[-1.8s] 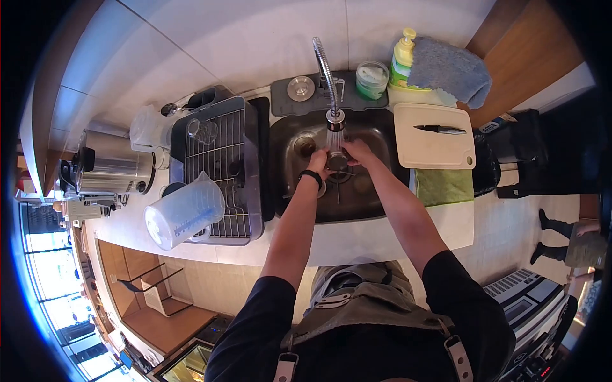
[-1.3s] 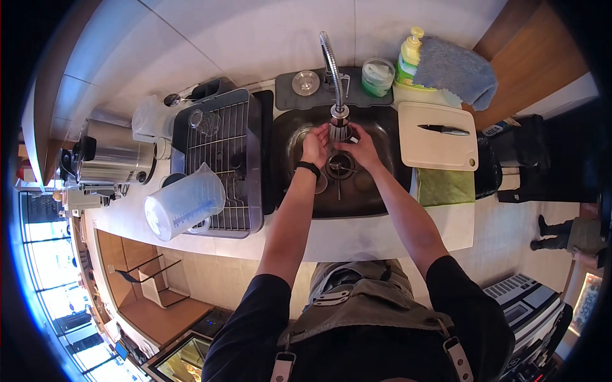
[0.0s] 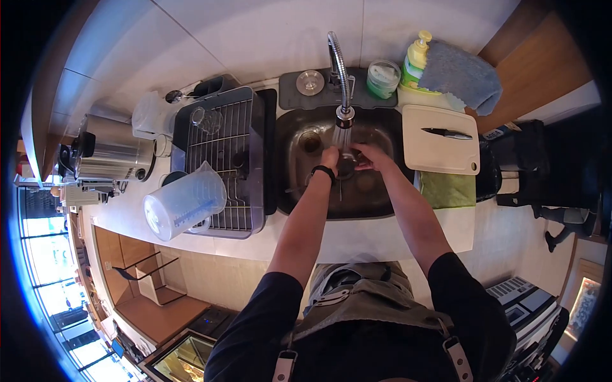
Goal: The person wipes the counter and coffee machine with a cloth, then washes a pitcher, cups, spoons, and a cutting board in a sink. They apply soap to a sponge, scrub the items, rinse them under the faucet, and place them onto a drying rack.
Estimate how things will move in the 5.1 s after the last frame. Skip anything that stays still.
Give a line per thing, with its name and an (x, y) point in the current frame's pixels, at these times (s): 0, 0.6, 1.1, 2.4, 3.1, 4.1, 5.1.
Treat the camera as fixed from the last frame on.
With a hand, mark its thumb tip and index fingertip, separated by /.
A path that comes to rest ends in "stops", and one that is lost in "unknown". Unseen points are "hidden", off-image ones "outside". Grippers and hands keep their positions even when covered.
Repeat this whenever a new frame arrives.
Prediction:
small steel pitcher: (346, 162) (345, 144) (349, 138) (212, 140) (213, 143) (223, 158) (234, 158)
round black coffee tool: (241, 163) (241, 163) (241, 163) (241, 163) (233, 163) (244, 220) (244, 220)
left hand: (335, 149)/(341, 148) (317, 135)/(326, 131) (328, 133)/(332, 129) (335, 184)/(340, 180) (327, 180)/(333, 173) (335, 182)/(338, 180) (322, 173)/(323, 169)
right hand: (351, 145)/(352, 149) (340, 154)/(347, 131) (344, 151)/(350, 129) (217, 155)/(212, 123) (224, 179)/(226, 161) (233, 166)/(215, 151) (301, 138)/(296, 133)

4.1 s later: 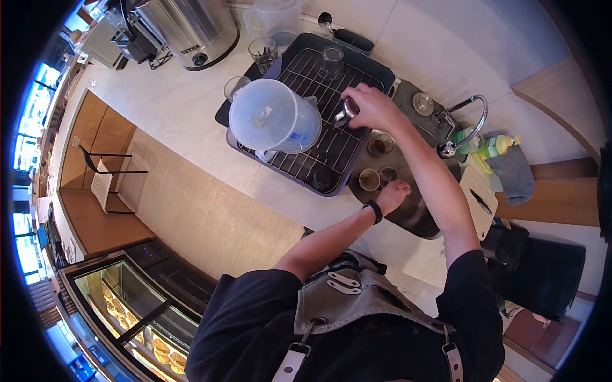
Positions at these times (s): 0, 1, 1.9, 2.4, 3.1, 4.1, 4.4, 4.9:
small steel pitcher: (348, 109) (358, 117) stops
bunch of metal spoons: (397, 197) (397, 197) (397, 187) (397, 182) (402, 185) (410, 155) stops
left hand: (410, 191)/(408, 190) (388, 176)/(390, 173) (391, 179)/(385, 175) (393, 181)/(377, 176) (395, 177)/(396, 178) (413, 150)/(412, 153) (411, 150)/(409, 154) (407, 144)/(410, 147)
right hand: (356, 124)/(346, 98) (407, 141)/(402, 135) (404, 207)/(411, 196) (412, 189)/(411, 184) (406, 186)/(405, 186) (415, 161)/(415, 164) (411, 164)/(405, 162) (419, 160)/(412, 150)

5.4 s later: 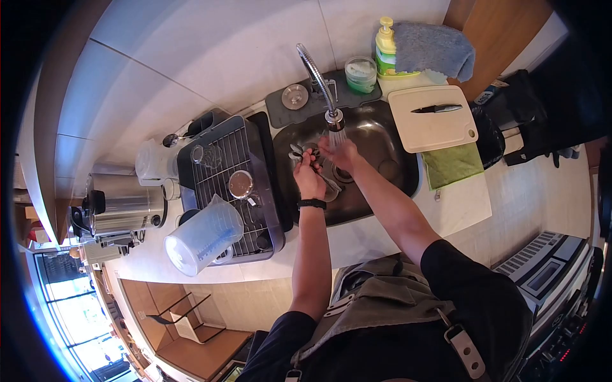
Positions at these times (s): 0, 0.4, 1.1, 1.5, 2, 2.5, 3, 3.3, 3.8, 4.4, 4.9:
bunch of metal spoons: (310, 164) (310, 165) (310, 166) (312, 168) (316, 171) (325, 175) (323, 178) (324, 180) (327, 173) (343, 151) (348, 165)
small metal piece: hidden hidden hidden hidden hidden hidden hidden (313, 159) (238, 250) hidden hidden
left hand: (305, 152)/(310, 150) (305, 156)/(310, 152) (305, 157)/(310, 154) (308, 157)/(313, 154) (308, 158)/(320, 160) (308, 165)/(323, 160) (308, 169)/(322, 164) (311, 170)/(324, 168) (327, 176)/(333, 171) (343, 154)/(345, 149) (333, 150)/(331, 145)
right hand: (338, 138)/(326, 137) (335, 141)/(324, 140) (334, 140)/(326, 140) (333, 153)/(333, 145) (334, 140)/(327, 139) (336, 151)/(328, 143) (347, 149)/(347, 151) (321, 160)/(307, 152) (242, 245)/(235, 248) (334, 147)/(335, 141) (348, 142)/(343, 136)

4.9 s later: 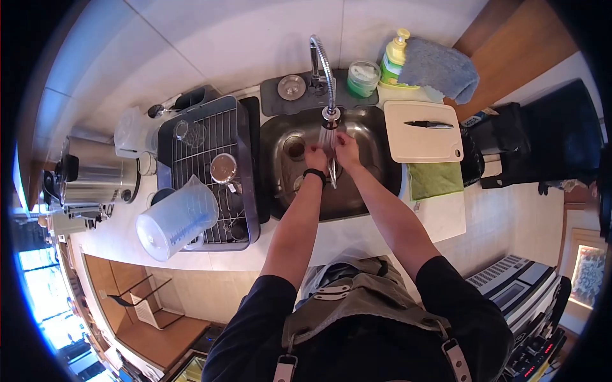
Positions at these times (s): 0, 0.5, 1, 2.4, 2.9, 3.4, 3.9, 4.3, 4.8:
bunch of metal spoons: (332, 164) (338, 161) (328, 161) (328, 146) (334, 157) (331, 143) (337, 160) (237, 105) (176, 95)
left hand: (319, 147)/(317, 141) (325, 146)/(327, 138) (322, 139)/(324, 133) (317, 138)/(320, 127) (326, 146)/(330, 135) (329, 142)/(331, 129) (312, 158)/(318, 155) (325, 168)/(331, 165) (319, 197)/(318, 190)
right hand: (336, 141)/(332, 135) (337, 142)/(337, 136) (328, 157)/(329, 159) (325, 153)/(327, 158) (336, 163)/(331, 162) (332, 149)/(329, 144) (339, 164)/(335, 162) (242, 109)/(240, 105) (183, 93)/(182, 86)

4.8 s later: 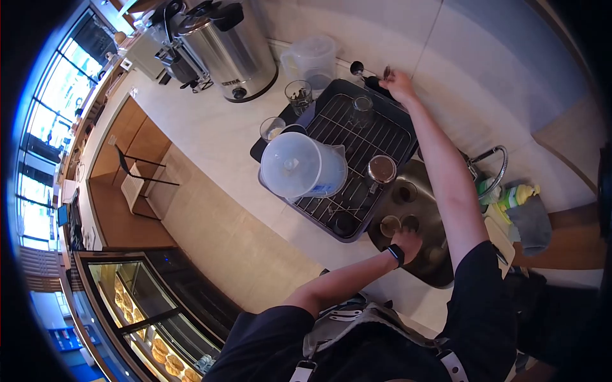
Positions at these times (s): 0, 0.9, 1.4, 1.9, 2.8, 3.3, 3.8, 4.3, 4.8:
bunch of metal spoons: (386, 76) (370, 80) stops
long metal spoon: hidden (382, 212) (417, 217) (431, 233) (436, 222) (436, 222) (432, 217) (432, 232) (431, 218)
left hand: (414, 246)/(414, 241) (390, 217)/(386, 213) (411, 220)/(410, 216) (430, 221)/(429, 225) (436, 211)/(441, 207) (432, 211)/(438, 209) (431, 200)/(435, 194) (436, 208)/(440, 205) (432, 210)/(438, 207)
right hand: (384, 78)/(385, 72) (444, 214)/(440, 209) (430, 216)/(427, 212) (436, 216)/(431, 210) (438, 226)/(437, 225) (438, 228)/(438, 227) (435, 224)/(434, 222) (437, 216)/(433, 214) (439, 216)/(433, 220)

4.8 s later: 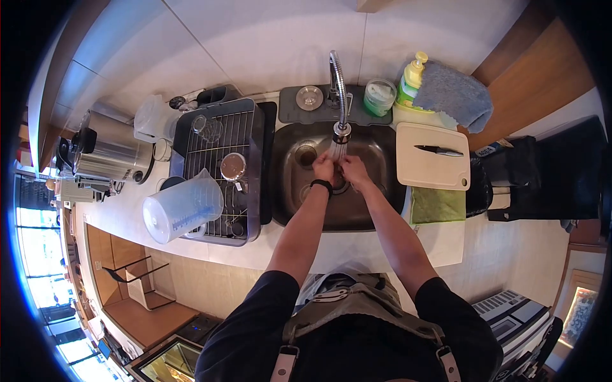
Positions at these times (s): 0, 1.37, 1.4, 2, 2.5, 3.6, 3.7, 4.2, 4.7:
long metal spoon: (338, 165) (346, 158) (346, 156) (290, 120) (208, 85) stops
small glass cup: (306, 156) (306, 156) (306, 156) (306, 156) (306, 156) (318, 158) (334, 162) (349, 168) (338, 151)
left hand: (333, 158)/(337, 151) (317, 194)/(312, 180) (317, 198)/(312, 182) (323, 197)/(315, 186) (335, 214)/(331, 209) (327, 168)/(317, 147) (342, 172)/(331, 150) (344, 158)/(347, 160) (348, 162)/(328, 139)
right hand: (341, 159)/(339, 166) (346, 160)/(346, 157) (347, 159)/(348, 156) (271, 123)/(271, 115) (217, 90)/(220, 79) (371, 203)/(375, 182) stops

